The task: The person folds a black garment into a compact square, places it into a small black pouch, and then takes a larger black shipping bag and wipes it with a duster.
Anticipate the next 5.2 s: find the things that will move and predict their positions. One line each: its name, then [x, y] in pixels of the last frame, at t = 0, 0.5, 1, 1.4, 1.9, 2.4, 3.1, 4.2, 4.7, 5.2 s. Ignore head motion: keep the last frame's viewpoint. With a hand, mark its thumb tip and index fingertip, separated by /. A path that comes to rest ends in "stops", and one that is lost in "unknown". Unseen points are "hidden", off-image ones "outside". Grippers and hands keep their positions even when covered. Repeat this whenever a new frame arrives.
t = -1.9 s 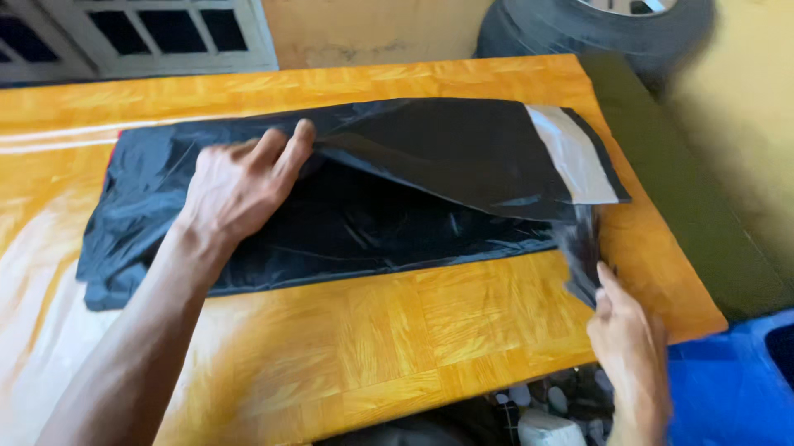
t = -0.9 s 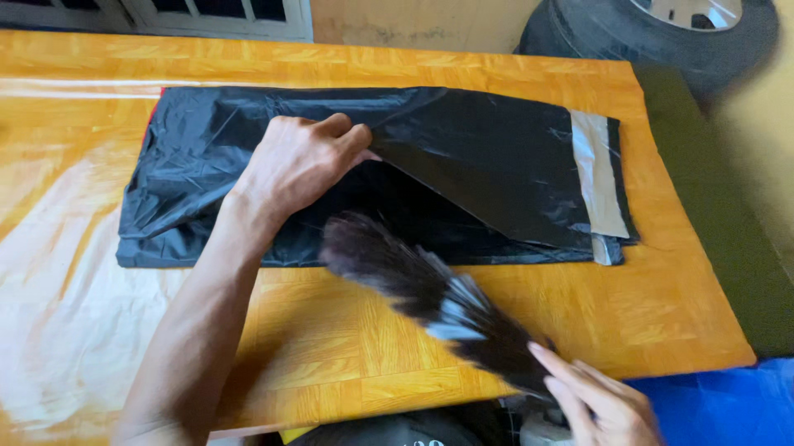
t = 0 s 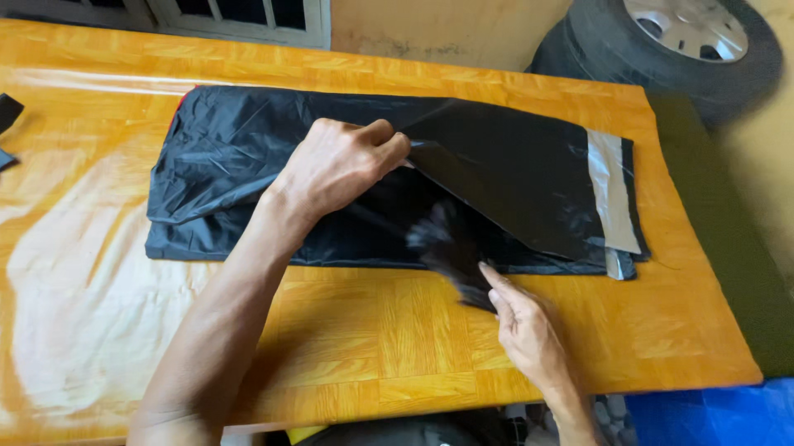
black garment with silver stripe: [397, 182] [413, 188] [403, 186] [412, 180] [410, 185] [397, 180] [407, 180] [419, 186] [408, 202] [389, 205]
feather duster with blue handle: [457, 258] [573, 281] [657, 349] [447, 298] [581, 255] [710, 360] [335, 242] [709, 262] stops
left hand: [401, 157]/[384, 158] [378, 221]/[390, 204] [359, 213]/[379, 209] [377, 148]/[391, 133] [376, 144]/[384, 131] [373, 131]/[388, 122] [380, 141]/[394, 133] [230, 203]/[152, 185] [219, 225]/[123, 181] [371, 193]/[353, 153]
right hand: [493, 304]/[483, 271] [592, 311]/[588, 275] [691, 423]/[696, 397] [511, 352]/[490, 319] [603, 303]/[599, 265] [712, 442]/[721, 415] [409, 289]/[372, 252] [538, 217]/[547, 189] [487, 233]/[505, 196] [397, 167]/[408, 140]

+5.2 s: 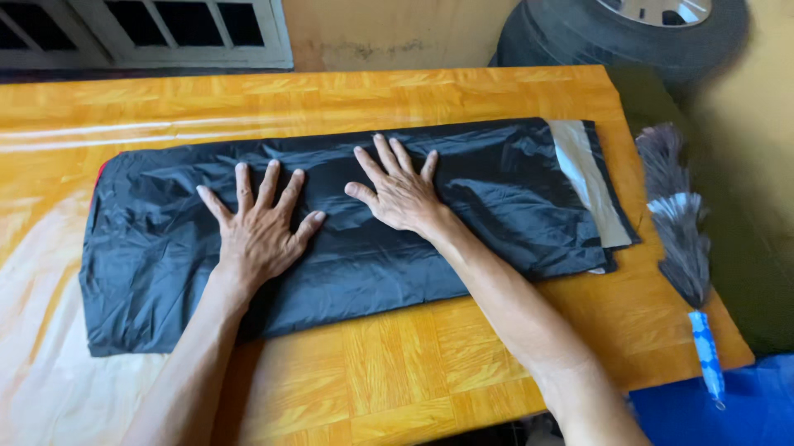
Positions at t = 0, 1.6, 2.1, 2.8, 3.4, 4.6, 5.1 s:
black garment with silver stripe: [347, 229] [411, 212] [401, 208] [374, 206] [367, 204] [344, 233] [386, 226]
left hand: [324, 221]/[303, 180] [345, 223]/[323, 180] [340, 225]/[318, 179] [344, 221]/[319, 180] [338, 222]/[315, 179] [330, 231]/[309, 186] [322, 222]/[305, 184]
right hand: [350, 190]/[361, 158] [631, 297]/[625, 291] [620, 273]/[625, 282] [548, 230]/[581, 200] [530, 152]/[557, 135] [469, 146]/[512, 124] [287, 179]/[293, 155]

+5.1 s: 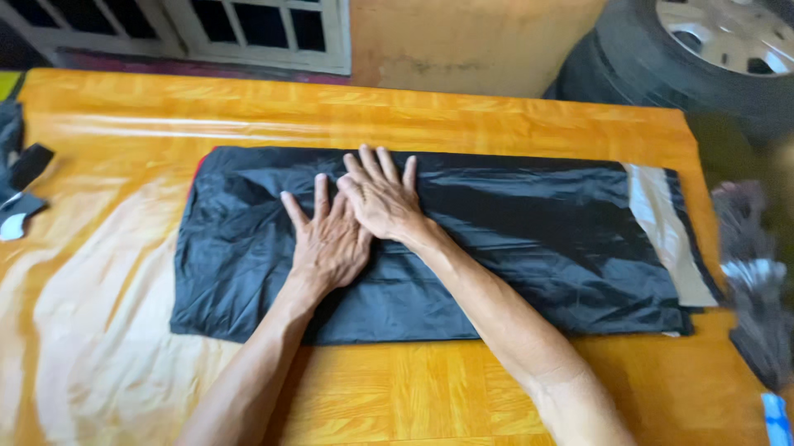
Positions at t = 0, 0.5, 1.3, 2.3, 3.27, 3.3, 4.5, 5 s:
black garment with silver stripe: [434, 245] [445, 253] [457, 246] [462, 251] [441, 249] [440, 249] [448, 252] [449, 244]
left hand: [374, 233]/[361, 194] [339, 213]/[286, 164] [239, 143]/[221, 134] [326, 191]/[252, 147] [278, 260]/[223, 216] [254, 262]/[196, 227] [191, 315]/[156, 274] [343, 279]/[308, 226]
right hand: [347, 188]/[352, 165] [337, 199]/[348, 164] [332, 203]/[349, 165] [326, 209]/[348, 165] [323, 211]/[348, 170] [324, 211]/[348, 169] [326, 209]/[349, 166] [329, 206]/[355, 162]

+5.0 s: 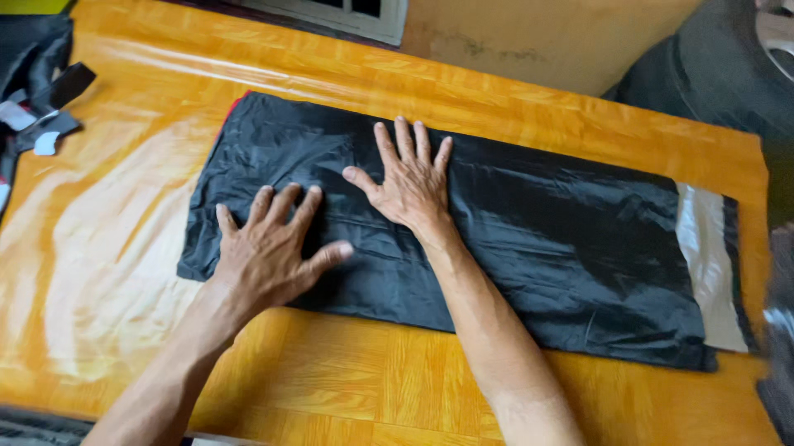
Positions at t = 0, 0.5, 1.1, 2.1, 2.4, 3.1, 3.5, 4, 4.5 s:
black garment with silver stripe: [465, 235] [422, 234] [408, 217] [437, 222] [469, 225] [460, 232] [450, 296] [466, 338] [437, 246]
left hand: [350, 254]/[322, 194] [363, 195]/[347, 141] [363, 197]/[344, 133] [360, 335]/[379, 269] [367, 330]/[386, 270] [388, 316]/[388, 266] [296, 348]/[338, 320] [352, 251]/[360, 234] [377, 145]/[378, 143]
right hand: [347, 177]/[381, 135] [371, 168]/[388, 132] [605, 185]/[630, 168] [502, 370]/[518, 313] [542, 322]/[531, 304] [551, 314]/[542, 307] [644, 421]/[612, 416] [599, 283]/[576, 267] [554, 185]/[552, 171]

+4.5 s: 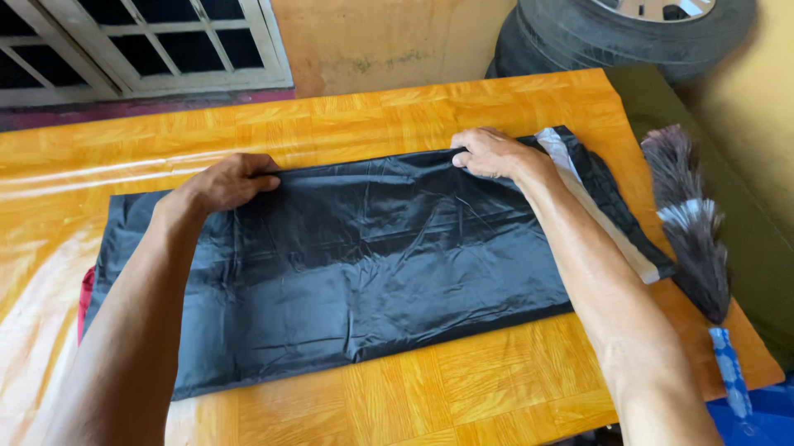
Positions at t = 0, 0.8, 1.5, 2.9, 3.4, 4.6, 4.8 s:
black garment with silver stripe: [372, 260] [334, 243] [343, 242] [374, 220] [331, 258] [362, 244] [359, 244]
left hand: [281, 188]/[283, 185] [353, 205]/[340, 165] [384, 230]/[356, 175] [389, 231]/[357, 173] [380, 234]/[350, 176] [242, 182]/[244, 175] [240, 184]/[244, 174]
right hand: [454, 170]/[450, 158] [413, 195]/[432, 160] [478, 153]/[496, 137] [586, 248]/[617, 217] [364, 190]/[371, 161] [359, 187]/[367, 157] [340, 197]/[355, 162]

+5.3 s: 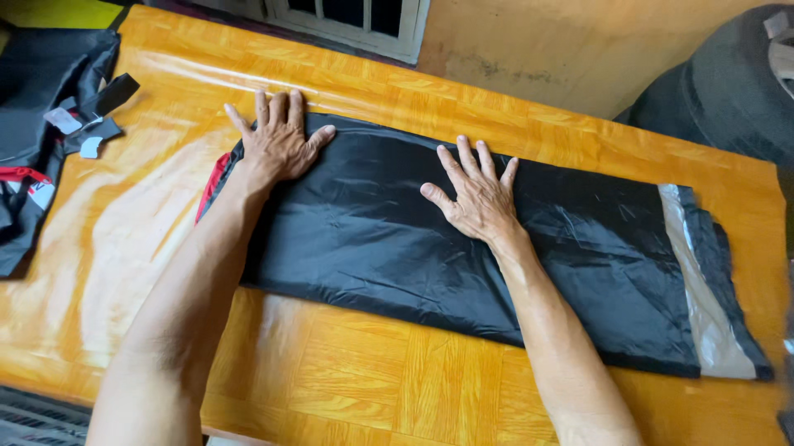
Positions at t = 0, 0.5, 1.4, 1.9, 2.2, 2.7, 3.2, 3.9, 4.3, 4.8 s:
black garment with silver stripe: [459, 242] [460, 236] [462, 238] [461, 242] [464, 238] [461, 240] [454, 239] [436, 234] stops
left hand: [338, 132]/[317, 105] [321, 113]/[273, 88] [328, 160]/[278, 122] [454, 276]/[421, 210] [400, 251]/[373, 196] [289, 229]/[248, 187] [426, 224]/[407, 173] [453, 244]/[438, 189] [459, 252]/[441, 189] [460, 256]/[444, 190]
right hand: [426, 191]/[443, 155] [423, 192]/[441, 154] [424, 188]/[442, 153] [423, 189]/[442, 151] [423, 189]/[442, 151] [422, 188]/[441, 152] [425, 190]/[444, 151] [519, 187]/[532, 167] [501, 205]/[531, 176] [574, 244]/[619, 220]

